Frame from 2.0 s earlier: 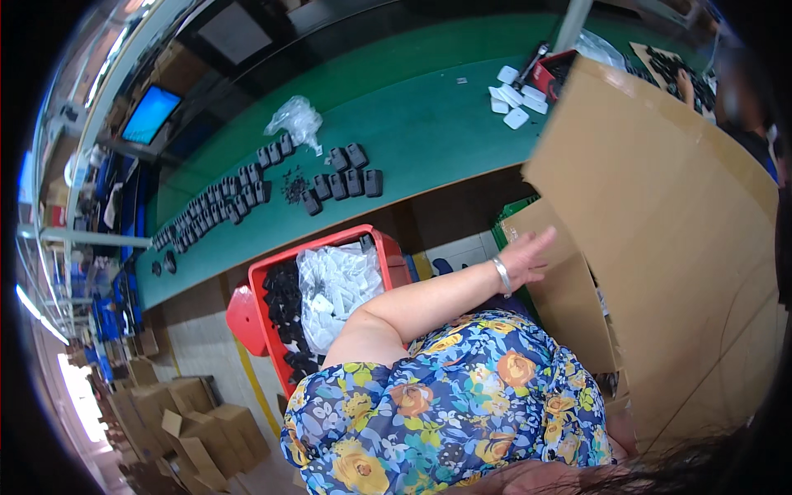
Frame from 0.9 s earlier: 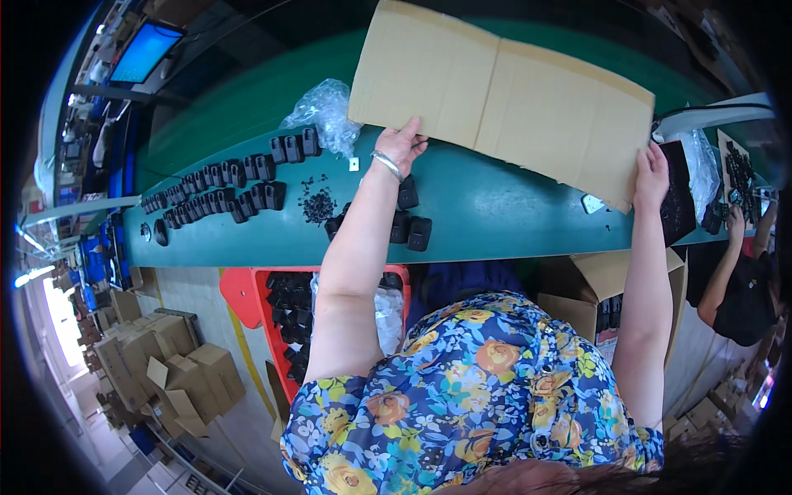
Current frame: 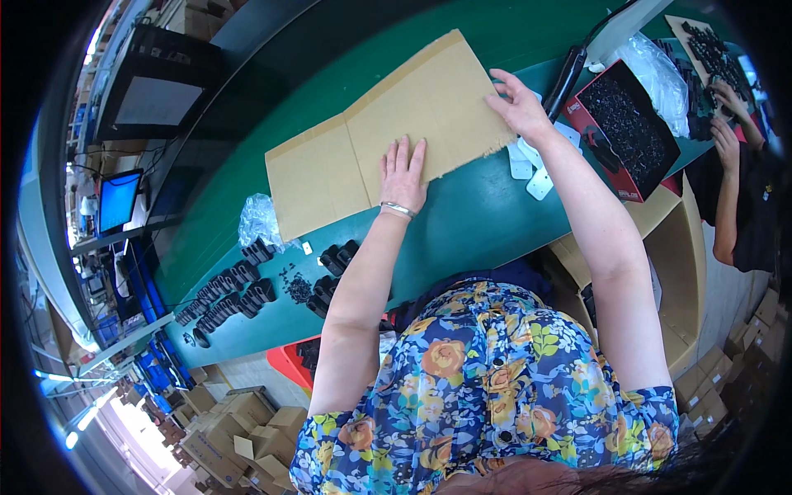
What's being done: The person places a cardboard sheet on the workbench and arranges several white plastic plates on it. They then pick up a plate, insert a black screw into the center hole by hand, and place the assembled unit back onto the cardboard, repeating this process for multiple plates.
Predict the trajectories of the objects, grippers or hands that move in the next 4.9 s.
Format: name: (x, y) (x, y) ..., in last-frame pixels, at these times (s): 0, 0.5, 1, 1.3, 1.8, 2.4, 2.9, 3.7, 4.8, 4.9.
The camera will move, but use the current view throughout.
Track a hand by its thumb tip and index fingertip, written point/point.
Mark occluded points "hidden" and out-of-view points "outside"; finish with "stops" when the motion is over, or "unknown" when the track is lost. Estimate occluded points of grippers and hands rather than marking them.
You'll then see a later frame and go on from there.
cardboard sheet: (377, 142) (383, 140) (383, 150) (367, 155) (365, 165) (373, 158) stops
white plastic plate: hidden hidden hidden hidden hidden hidden hidden (532, 152) (515, 221) (515, 220)
small white tag: hidden hidden (476, 204) (487, 192) (466, 152) (475, 123) (482, 102) stops
black screw: hidden hidden hidden hidden hidden hidden hidden (562, 185) (522, 216) (523, 216)
left hand: (433, 183)/(425, 145) (418, 190)/(419, 151) (425, 199)/(432, 165) (417, 198)/(419, 163) (439, 202)/(423, 175) (360, 198)/(336, 184) (409, 184)/(397, 163) (535, 170)/(535, 151) (522, 213)/(528, 208) (523, 216)/(528, 210)
right hand: (498, 95)/(500, 75) (471, 138)/(468, 123) (492, 215)/(484, 200) (503, 204)/(497, 189) (483, 162)/(479, 150) (486, 121)/(484, 114) (556, 126)/(557, 115) (569, 192)/(572, 185) (535, 222)/(532, 216) (531, 226)/(530, 222)

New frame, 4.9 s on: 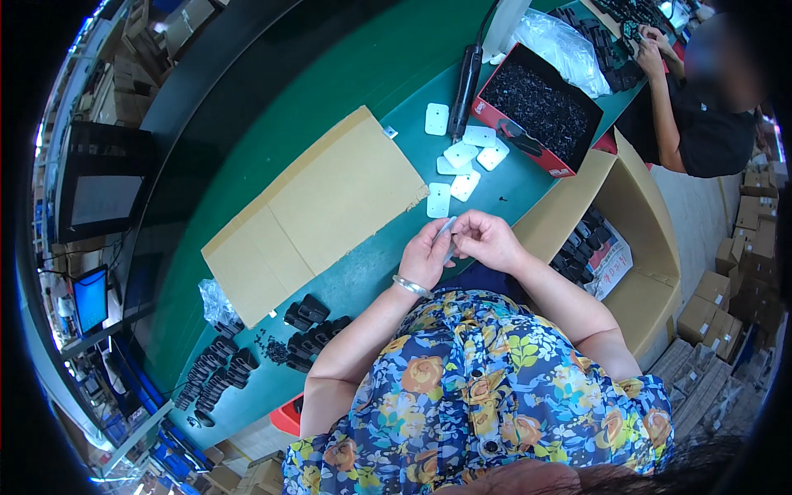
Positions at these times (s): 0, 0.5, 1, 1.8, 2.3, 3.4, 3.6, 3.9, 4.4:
white plastic plate: (447, 238) (440, 241) (433, 252) (438, 258) (439, 264) (414, 237) (367, 179) (344, 161) (345, 162)
white plastic plate: (438, 200) (438, 200) (438, 200) (438, 200) (438, 200) (438, 200) (438, 200) (438, 200) (422, 196)
black screw: (451, 233) (452, 237) (443, 251) (447, 256) (442, 261) (420, 235) (370, 177) (345, 159) (347, 159)
left hand: (453, 232)/(458, 224) (446, 231)/(449, 219) (446, 255)/(451, 232) (450, 261)/(455, 239) (452, 267)/(458, 247) (419, 237)/(421, 221) (374, 181)/(369, 172) (346, 167)/(335, 158) (453, 226)/(449, 200)
right hand: (462, 239)/(461, 235) (470, 236)/(467, 234) (467, 253)/(465, 247) (471, 252)/(471, 248) (473, 256)/(467, 254) (437, 231)/(433, 224) (443, 204)/(439, 198) (495, 210)/(493, 209) (514, 188)/(515, 186)

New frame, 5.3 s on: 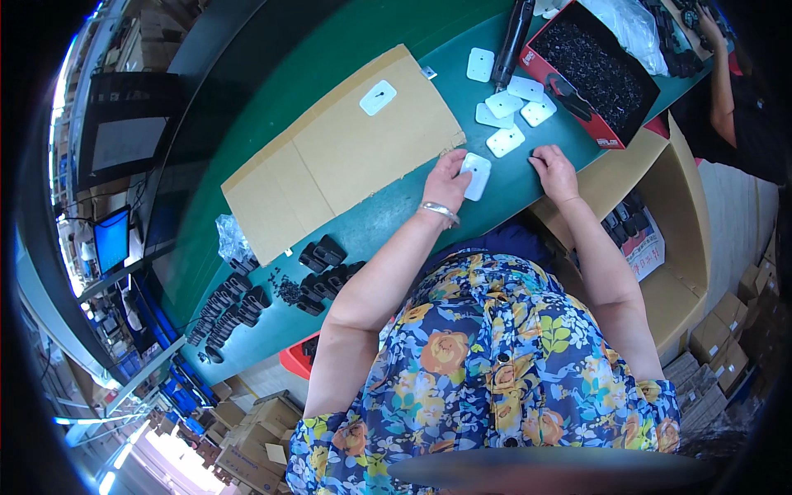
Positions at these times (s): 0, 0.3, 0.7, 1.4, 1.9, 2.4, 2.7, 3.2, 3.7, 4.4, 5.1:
white plastic plate: (473, 176) (473, 197) (474, 207) (465, 207) (465, 207) (462, 202) (458, 197) (414, 138) (398, 126) (391, 128) (391, 128)
white plastic plate: (505, 141) (505, 141) (505, 141) (505, 141) (505, 141) (505, 141) (505, 141) (505, 141) (505, 141) (505, 142) (475, 172)
handful of black screws: hidden hidden hidden hidden hidden hidden hidden hidden hidden (618, 77) (528, 128)
black screw: hidden hidden (488, 203) (477, 204) (475, 202) (471, 202) (469, 196) (418, 135) (399, 122) stops
left hand: (474, 174)/(470, 153) (474, 196)/(470, 168) (482, 201)/(480, 176) (486, 220)/(485, 187) (486, 220)/(486, 189) (481, 213)/(482, 186) (473, 206)/(475, 182) (420, 145)/(417, 131) (410, 145)/(400, 129) (497, 160)/(497, 147) (479, 186)/(480, 176)
right hand: (538, 163)/(540, 156) (530, 178)/(531, 172) (506, 204)/(507, 199) (499, 206)/(504, 199) (499, 206)/(504, 198) (498, 208)/(505, 206) (496, 189)/(502, 179) (475, 143)/(472, 135) (594, 97)/(608, 79) (618, 78)/(621, 87) (526, 149)/(529, 139)

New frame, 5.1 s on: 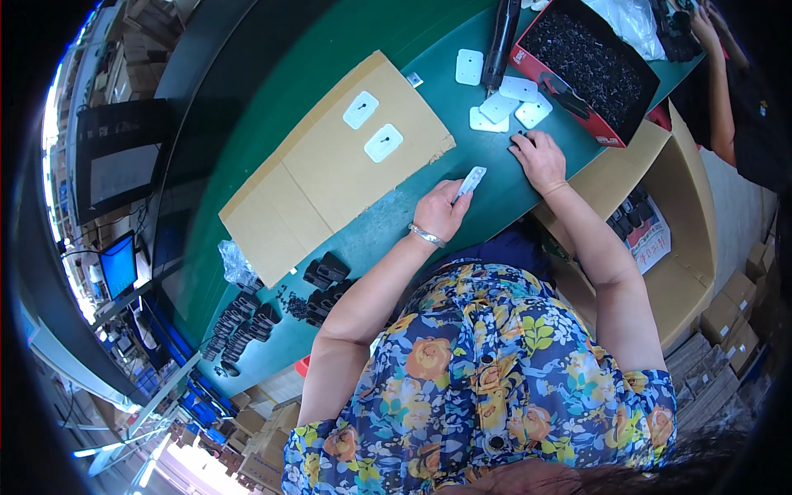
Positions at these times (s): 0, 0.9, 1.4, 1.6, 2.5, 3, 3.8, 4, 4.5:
white plastic plate: (470, 183) (460, 194) (460, 198) (463, 201) (462, 214) (457, 211) (450, 208) stops
handful of black screws: (521, 136) (512, 154) stops
black screw: hidden hidden hidden (467, 202) (463, 220) (457, 218) (448, 213) hidden hidden
left hand: (475, 196)/(476, 184) (464, 199)/(463, 184) (466, 206)/(467, 185) (471, 208)/(475, 187) (476, 221)/(478, 194) (474, 219)/(474, 193) (470, 210)/(469, 188) (469, 208)/(467, 189) (462, 209)/(462, 193)
right hand: (521, 151)/(524, 140) (531, 132)/(532, 130) (520, 167)/(515, 163) (500, 198)/(498, 192) (498, 206)/(501, 201) (493, 207)/(499, 206) (485, 203)/(494, 205) (484, 208)/(492, 207) (481, 206)/(481, 193)

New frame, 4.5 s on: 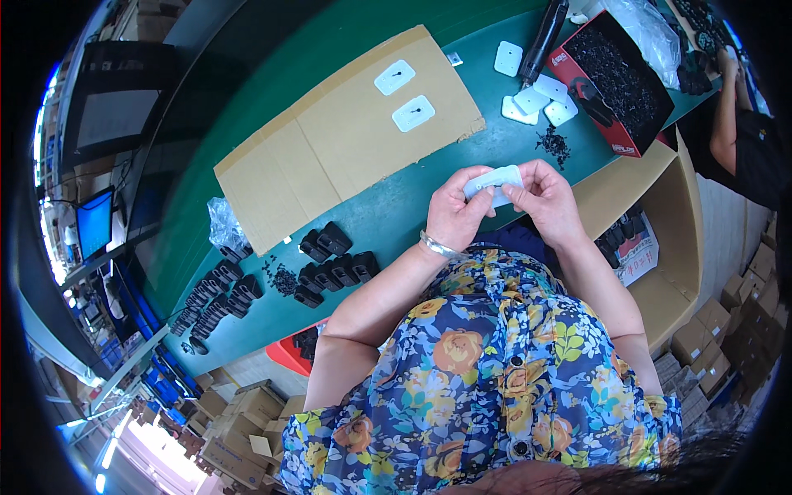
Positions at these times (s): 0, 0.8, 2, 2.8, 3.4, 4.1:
white plastic plate: (494, 186) (436, 137) (423, 141) stops
white plastic plate: (531, 100) (531, 100) (491, 157) (508, 175) (507, 184) (501, 184)
left hand: (495, 190)/(496, 174) (447, 146)/(437, 128) (501, 176)/(497, 160) (500, 176)/(508, 171) (501, 188)/(509, 168) (503, 186)/(504, 174)
right hand: (514, 190)/(514, 177) (555, 139)/(556, 134) (553, 147)/(554, 146) (528, 186)/(532, 182) (532, 192)/(536, 184) (524, 192)/(528, 176)

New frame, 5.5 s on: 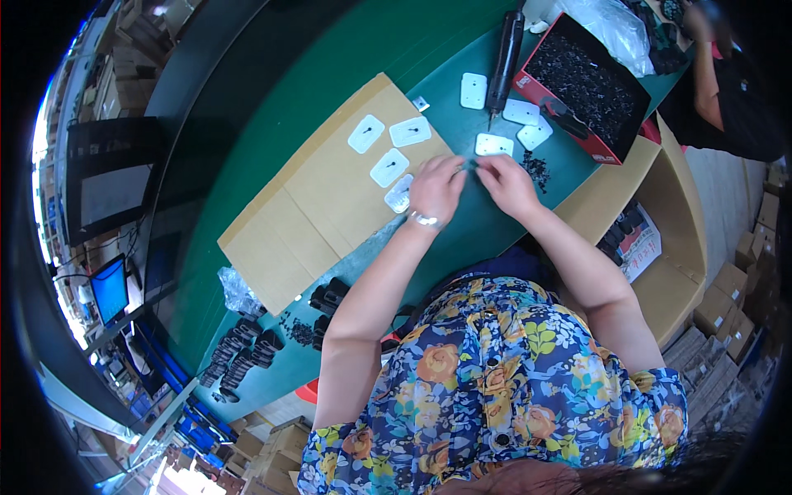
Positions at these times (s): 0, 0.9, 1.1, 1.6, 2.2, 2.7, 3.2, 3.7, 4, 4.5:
white plastic plate: (494, 146) (469, 206) (470, 209) (471, 219) (469, 223) (467, 224) (455, 207) (431, 162) (421, 164) (421, 164)
black screw: hidden hidden hidden (470, 215) (468, 223) (466, 225) (457, 206) (431, 160) (423, 161) (423, 161)
left hand: (468, 178)/(464, 160) (473, 199)/(472, 185) (475, 213)/(474, 189) (481, 226)/(476, 196) (483, 225)/(478, 200) (475, 226)/(474, 201) (471, 216)/(460, 187) (441, 181)/(429, 155) (508, 149)/(511, 136) (524, 131)/(533, 118)
right hand: (488, 171)/(488, 161) (513, 171)/(514, 169) (518, 167)/(520, 168) (489, 207)/(491, 204) (490, 215)/(494, 213) (496, 216)/(496, 200) (479, 196)/(475, 188) (514, 170)/(516, 166) (545, 165)/(547, 163) (527, 179)/(525, 173)

